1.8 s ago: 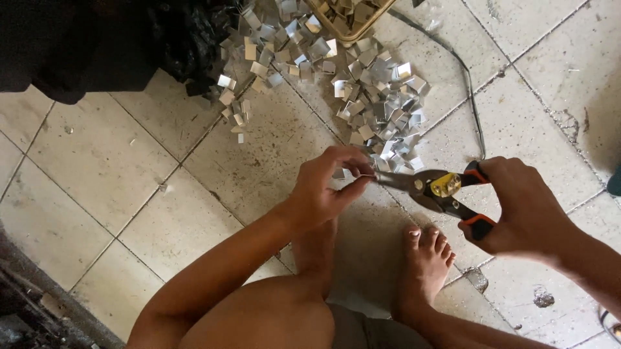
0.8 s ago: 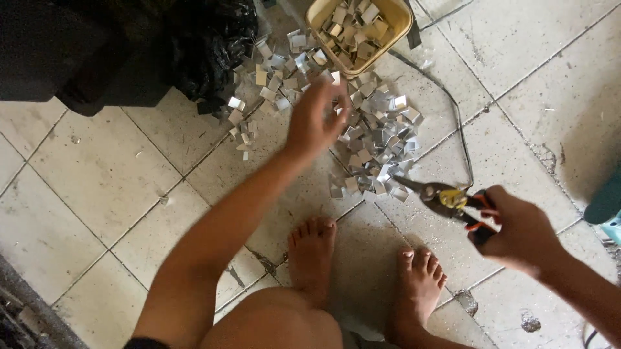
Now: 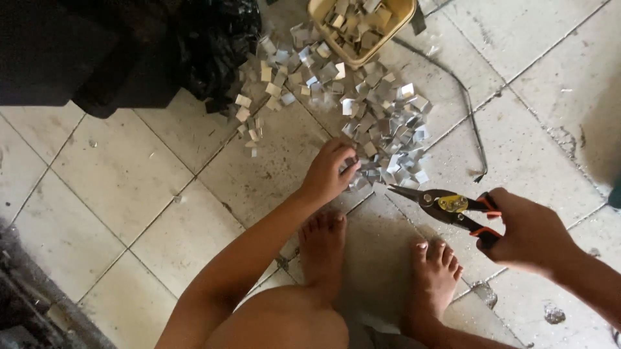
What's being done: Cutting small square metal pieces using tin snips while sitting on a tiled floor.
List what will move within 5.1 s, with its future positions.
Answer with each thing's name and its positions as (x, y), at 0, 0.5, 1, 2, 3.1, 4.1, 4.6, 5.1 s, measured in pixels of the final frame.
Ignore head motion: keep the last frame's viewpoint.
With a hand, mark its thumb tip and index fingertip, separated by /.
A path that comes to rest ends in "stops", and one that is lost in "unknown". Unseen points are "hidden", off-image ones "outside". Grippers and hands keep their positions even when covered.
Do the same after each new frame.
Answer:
tin snips with orange and black handles: (446, 206) (443, 206) (443, 211) (447, 215) (480, 194) (456, 201) (454, 201) (470, 189)
small square metal piece: (353, 163) (376, 175) (374, 177) (383, 197) (394, 203) (376, 203) (377, 203) hidden
left hand: (356, 166)/(352, 162) (367, 185)/(376, 160) (369, 178)/(372, 172) (380, 203)/(376, 162) (388, 206)/(372, 161) (381, 215)/(371, 149) (380, 212)/(371, 149) unknown
right hand: (487, 244)/(481, 209) (486, 248)/(478, 209) (483, 254)/(477, 210) (481, 243)/(485, 206) (508, 225)/(508, 170) (498, 213)/(503, 183) (491, 214)/(497, 183) (503, 233)/(506, 187)

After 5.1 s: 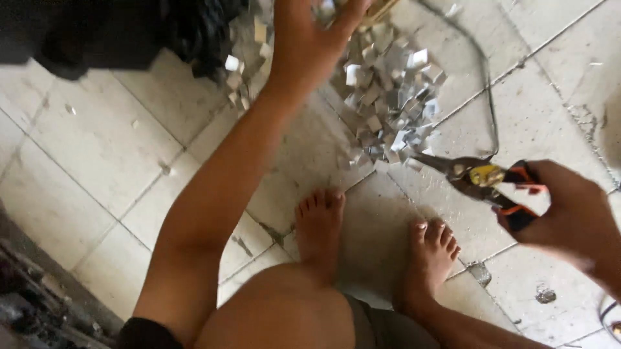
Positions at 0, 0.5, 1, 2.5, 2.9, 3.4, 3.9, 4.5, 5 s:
tin snips with orange and black handles: (479, 178) (445, 195) (443, 182) (468, 190) (482, 167) (473, 168) (459, 173) (456, 174) (458, 179)
small square metal piece: hidden (353, 150) (353, 153) (403, 189) (397, 167) hidden hidden hidden hidden
small square metal piece: hidden hidden hidden hidden hidden hidden (349, 122) (352, 128) (393, 169)
right hand: (510, 225)/(517, 178) (487, 227)/(483, 190) (483, 216)/(482, 178) (500, 219)/(504, 152) (521, 189)/(527, 149) (511, 209)/(515, 161) (496, 210)/(503, 165) (496, 214)/(501, 167) (488, 220)/(494, 165)

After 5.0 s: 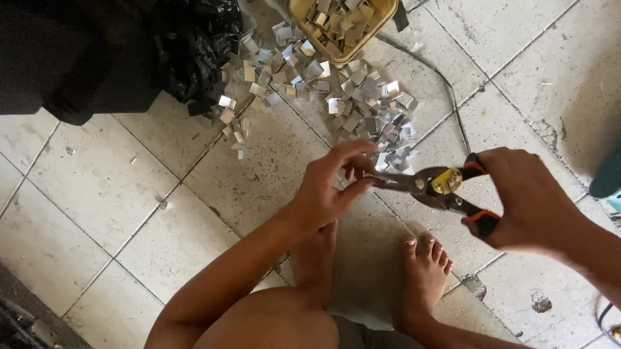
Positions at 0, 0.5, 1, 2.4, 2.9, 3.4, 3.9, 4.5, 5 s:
tin snips with orange and black handles: (441, 186) (446, 196) (447, 195) (433, 177) (428, 183) (445, 184) (443, 178) (441, 187) (443, 191)
small square metal piece: (375, 177) (380, 198) (381, 199) hidden hidden hidden hidden hidden hidden
small square metal piece: hidden hidden hidden (325, 178) (359, 177) (370, 183) (367, 170) (362, 177) (365, 186)
left hand: (374, 186)/(374, 146) (381, 204)/(375, 177) (380, 202)/(368, 180) (327, 185)/(328, 177) (356, 185)/(359, 181) (368, 190)/(372, 191) (358, 166)/(368, 157) (359, 182)/(362, 171) (360, 186)/(361, 177)
right hand: (474, 224)/(472, 169) (471, 194)/(473, 174) (468, 209)/(475, 162) (478, 204)/(470, 159) (476, 209)/(465, 157) (467, 186)/(487, 167) (477, 187)/(495, 153) (473, 223)/(476, 163) (468, 211)/(482, 171)

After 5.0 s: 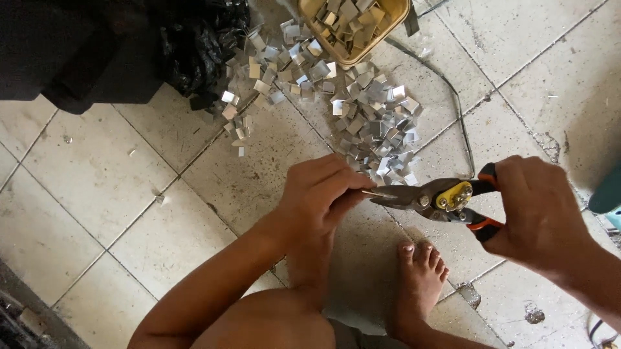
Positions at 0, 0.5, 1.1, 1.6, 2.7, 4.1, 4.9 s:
tin snips with orange and black handles: (447, 200) (455, 190) (444, 193) (445, 197) (440, 193) (436, 210) (433, 208)
small square metal piece: (374, 193) (374, 187) (364, 190) (366, 195) (359, 194) hidden hidden
left hand: (368, 193)/(371, 184) (372, 192)/(372, 181) (366, 199)/(360, 191) (366, 204)/(360, 194) (356, 203)/(350, 195) (369, 68)/(362, 29) (339, 130)/(338, 115)
right hand: (471, 220)/(488, 182) (493, 216)/(496, 167) (488, 225)/(482, 165) (486, 221)/(483, 169) (489, 207)/(488, 178) (458, 251)/(460, 209) (448, 261)/(450, 239)

